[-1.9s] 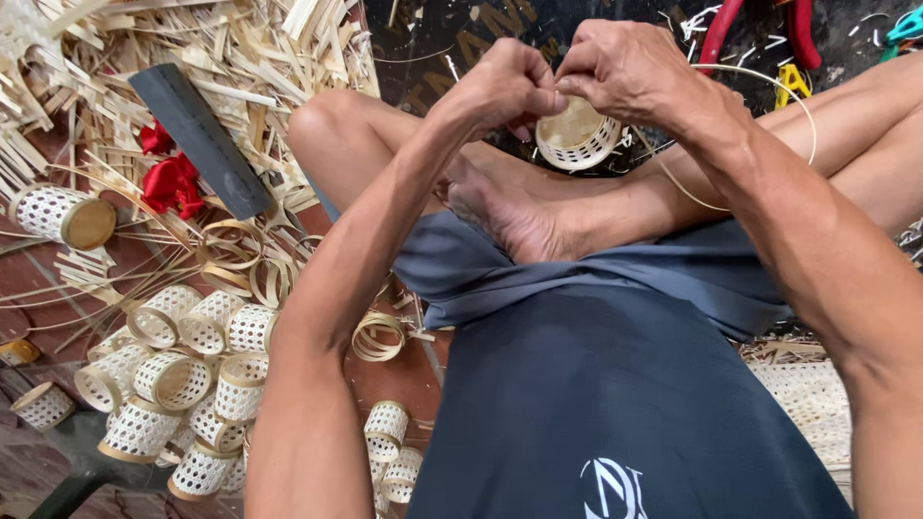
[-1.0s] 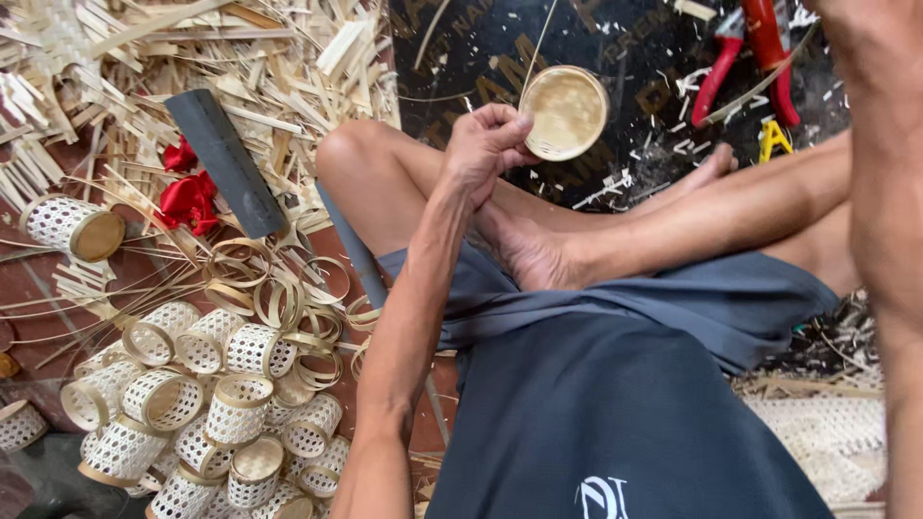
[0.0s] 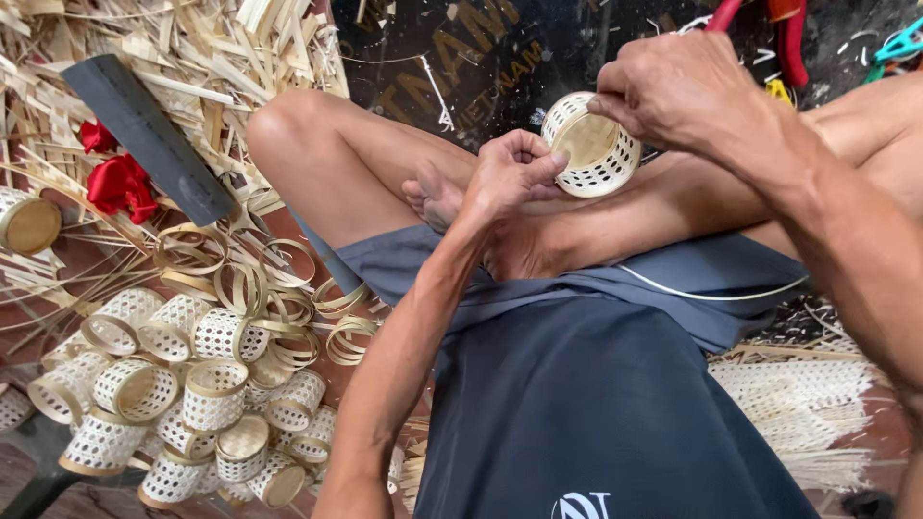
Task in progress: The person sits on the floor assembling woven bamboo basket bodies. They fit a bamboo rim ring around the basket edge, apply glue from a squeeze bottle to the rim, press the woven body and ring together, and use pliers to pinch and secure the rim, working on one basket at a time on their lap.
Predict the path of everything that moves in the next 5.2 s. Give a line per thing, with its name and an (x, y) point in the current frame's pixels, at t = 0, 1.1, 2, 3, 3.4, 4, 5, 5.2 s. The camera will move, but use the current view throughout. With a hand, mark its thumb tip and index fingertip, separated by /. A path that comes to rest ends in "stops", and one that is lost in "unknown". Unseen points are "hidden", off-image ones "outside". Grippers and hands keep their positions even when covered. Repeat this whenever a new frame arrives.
small woven bamboo basket: (591, 144) (582, 176) (580, 178) (600, 267) (603, 270) (604, 271) (602, 280) (596, 280)
long thin bamboo strip: (721, 297) (752, 250) (732, 283) (826, 250) (837, 235) (843, 241) (809, 316) (802, 333)
left hand: (562, 154)/(550, 156) (587, 140)/(579, 132) (545, 158)/(539, 151) (569, 294)/(570, 247) (574, 271)/(583, 237) (578, 264)/(584, 241) (583, 254)/(597, 240) (580, 255)/(599, 240)
right hand: (593, 107)/(618, 100) (605, 131)/(607, 124) (620, 127)/(622, 115) (658, 246)/(646, 232) (652, 238)/(635, 224) (656, 240)/(660, 233) (629, 249)/(645, 253) (625, 251)/(641, 257)

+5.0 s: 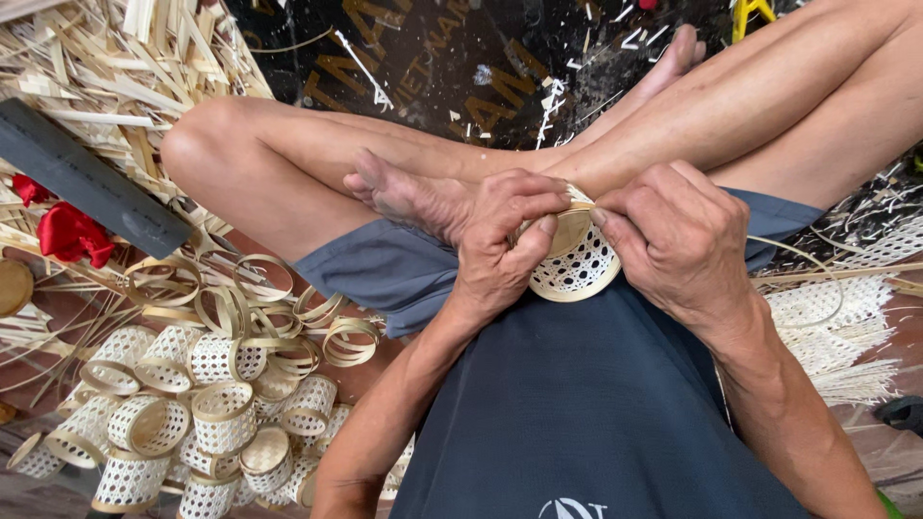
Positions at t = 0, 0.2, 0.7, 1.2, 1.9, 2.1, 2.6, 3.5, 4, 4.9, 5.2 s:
small woven bamboo basket: (573, 248) (566, 250) (551, 262) (538, 282) (539, 296) (550, 260) (559, 271) (556, 263) (552, 261) (559, 260) (557, 253)
long thin bamboo strip: (808, 259) (800, 282) (764, 323) (821, 92) (815, 195) (802, 201) hidden hidden hidden hidden hidden
left hand: (550, 221)/(562, 204) (546, 223)/(563, 204) (531, 229)/(550, 211) (506, 248)/(527, 235) (498, 249)/(515, 236) (510, 245)/(526, 222) (523, 248)/(540, 234) (527, 247)/(540, 231) (541, 236)/(538, 234) (531, 246)/(534, 229) (525, 234)/(534, 214)
right hand: (597, 209)/(614, 211) (592, 213)/(610, 218) (577, 217)/(592, 222) (575, 249)/(575, 226) (575, 218)/(585, 195) (561, 203)/(572, 192) unknown

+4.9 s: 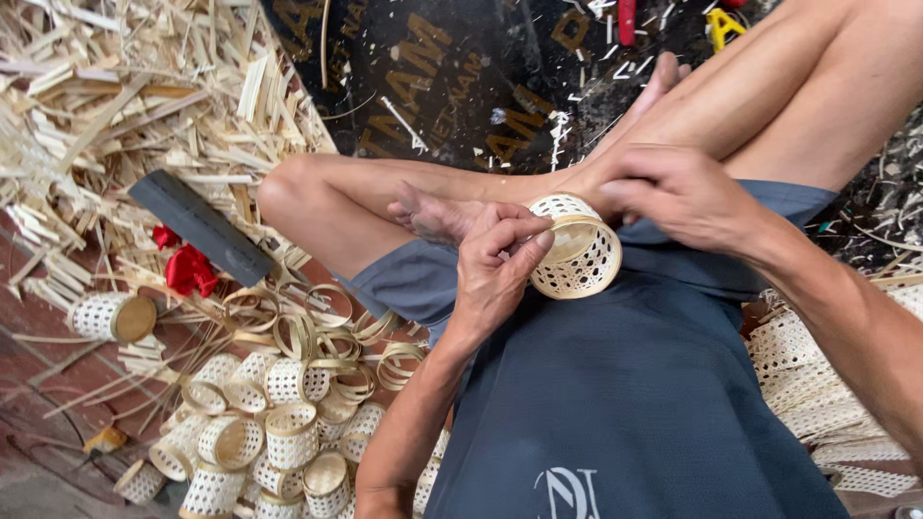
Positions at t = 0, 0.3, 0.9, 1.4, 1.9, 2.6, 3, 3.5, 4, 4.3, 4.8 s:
small woven bamboo basket: (574, 248) (571, 241) (493, 86) (496, 87) (502, 80) (513, 82) (517, 99) (528, 132) (521, 109) (523, 113) (519, 91)
left hand: (548, 237)/(549, 223) (538, 224)/(543, 203) (461, 92)/(453, 71) (466, 106)/(454, 85) (490, 117)/(459, 85) (478, 88)/(471, 77) (482, 92)/(485, 67) (509, 118)/(512, 103) (495, 101)/(506, 70) (502, 104)/(511, 71) (488, 95)/(478, 70)
right hand: (602, 202)/(599, 199) (600, 228)/(602, 213) (509, 51)/(514, 45) (530, 69)/(535, 53) (522, 107)/(538, 95) (523, 31)/(521, 21) (516, 59)/(523, 55) (531, 104)/(534, 94) (547, 93)/(556, 83) (539, 86)/(552, 79) (563, 79)/(572, 79)

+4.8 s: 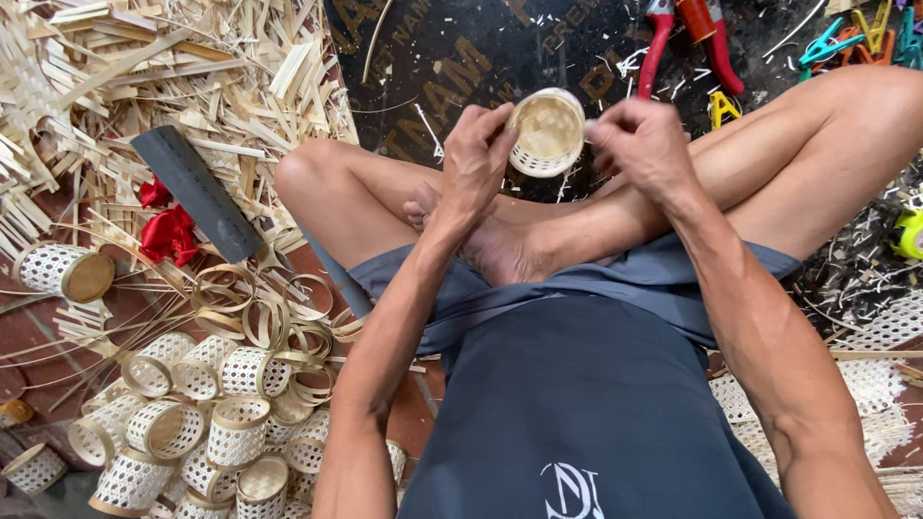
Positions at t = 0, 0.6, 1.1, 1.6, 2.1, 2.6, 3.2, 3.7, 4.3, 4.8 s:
small woven bamboo basket: (545, 133) (547, 142) (552, 151) (555, 155) (548, 193) (539, 199) (522, 175) (538, 194) (552, 244) (556, 275)
left hand: (518, 129)/(514, 107) (520, 152)/(513, 122) (521, 132)/(517, 118) (529, 132)/(521, 120) (554, 267)/(508, 146) (559, 272)/(488, 157) (456, 192)/(531, 173) (469, 199)/(562, 195) (490, 275)/(536, 212) (457, 223)/(550, 187)
right hand: (585, 130)/(591, 133) (576, 123)/(583, 120) (558, 125)/(571, 111) (562, 124)/(573, 111) (591, 148)/(584, 141) (578, 241)/(557, 221) (571, 203)/(581, 176) (584, 194)/(593, 178) (594, 304)/(614, 289) (736, 258)/(748, 248)

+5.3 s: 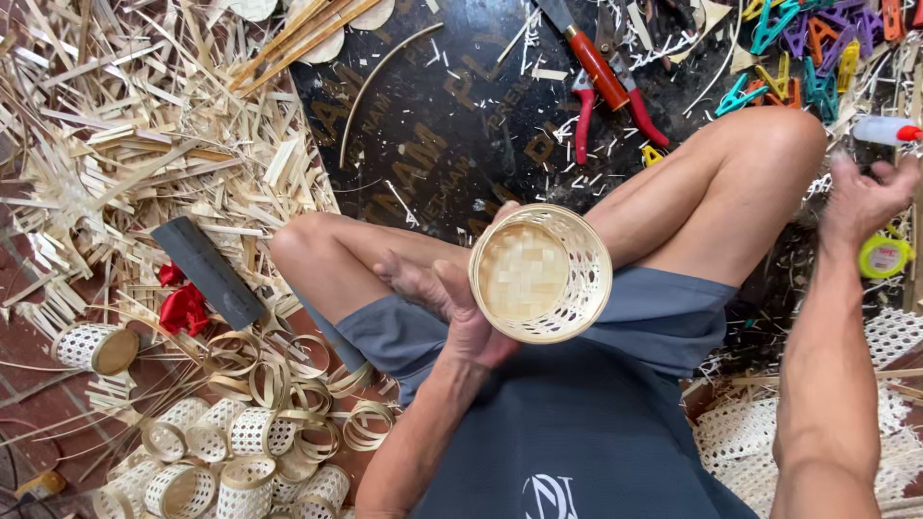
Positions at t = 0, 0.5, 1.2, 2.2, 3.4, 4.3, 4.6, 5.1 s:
small woven bamboo basket: (539, 274) (543, 259) (557, 331) (519, 323) (456, 316) (454, 337) stops
glue squeeze bottle with red cap: (883, 131) (819, 181) (668, 301) (694, 283) (679, 354) (693, 363) (696, 346) (687, 342)
left hand: (435, 269)/(519, 222) (450, 242)/(539, 221) (458, 251)/(562, 255) (415, 276)/(501, 241) (352, 361)/(398, 247) (393, 404)/(377, 283) (407, 427)/(371, 301) (414, 423)/(375, 299)
right hand: (839, 148)/(918, 119) (790, 103)/(811, 91) (661, 328)/(655, 258) (676, 311)/(679, 234) (667, 371)/(675, 303) (670, 381)/(686, 313) (678, 362)/(699, 296) (669, 363)/(690, 291)

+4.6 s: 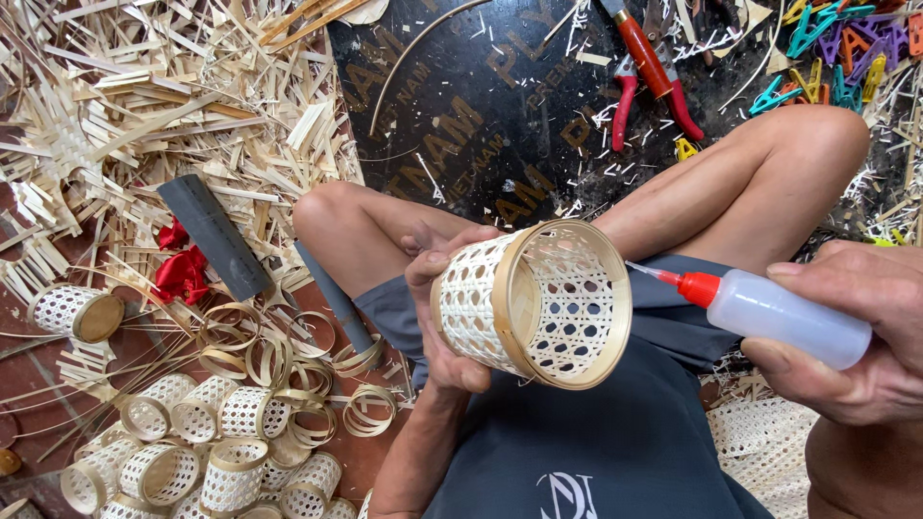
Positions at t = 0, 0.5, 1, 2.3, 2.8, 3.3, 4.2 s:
small woven bamboo basket: (532, 304) (534, 299) (525, 301) (518, 269) (534, 262) (536, 266) (562, 286)
glue squeeze bottle with red cap: (776, 314) (770, 309) (786, 329) (782, 354) (725, 366) (725, 369) (715, 344)
left hand: (479, 384)/(442, 254) (486, 381)/(445, 254) (484, 384)/(432, 259) (456, 344)/(445, 228) (461, 325)/(470, 222) (464, 326)/(474, 225) (486, 323)/(508, 227)
right hand: (750, 333)/(786, 263) (744, 332)/(780, 257) (749, 343)/(769, 276) (741, 368)/(770, 306) (693, 390)/(732, 321) (689, 389)/(721, 320) (687, 367)/(725, 300)

